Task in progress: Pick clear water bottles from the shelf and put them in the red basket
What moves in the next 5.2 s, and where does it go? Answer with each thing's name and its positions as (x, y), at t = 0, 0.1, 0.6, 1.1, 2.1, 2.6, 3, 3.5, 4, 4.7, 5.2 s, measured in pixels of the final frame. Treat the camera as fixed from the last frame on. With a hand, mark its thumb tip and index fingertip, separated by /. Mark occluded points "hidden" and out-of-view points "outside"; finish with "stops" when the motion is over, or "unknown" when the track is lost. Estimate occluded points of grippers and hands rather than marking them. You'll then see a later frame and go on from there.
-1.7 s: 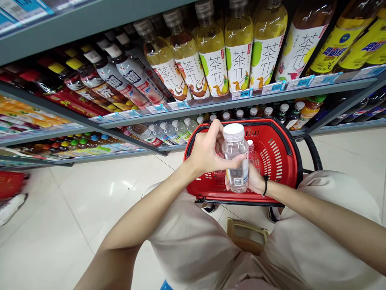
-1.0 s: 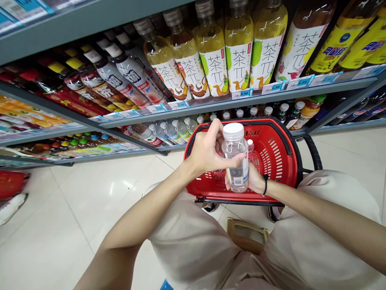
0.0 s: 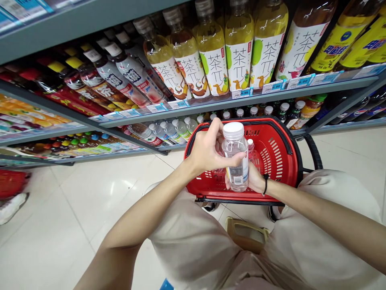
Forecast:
clear water bottle with white cap: (236, 158) (236, 158) (236, 158) (236, 158) (236, 158) (236, 158) (236, 157) (236, 151) (235, 148) (233, 149) (234, 152)
left hand: (247, 159)/(221, 139) (247, 159)/(221, 139) (248, 159)/(222, 139) (246, 157)/(221, 139) (247, 157)/(222, 139) (247, 158)/(221, 139) (247, 157)/(220, 139) (242, 147)/(225, 133) (236, 142)/(226, 130) (239, 136)/(234, 133) (241, 145)/(235, 134)
right hand: (234, 157)/(225, 174) (234, 157)/(225, 174) (234, 156)/(224, 173) (234, 157)/(225, 174) (233, 158)/(225, 174) (233, 157)/(226, 174) (234, 158)/(227, 174) (237, 153)/(226, 164) (239, 148)/(231, 161) (233, 145)/(223, 163) (235, 145)/(222, 164)

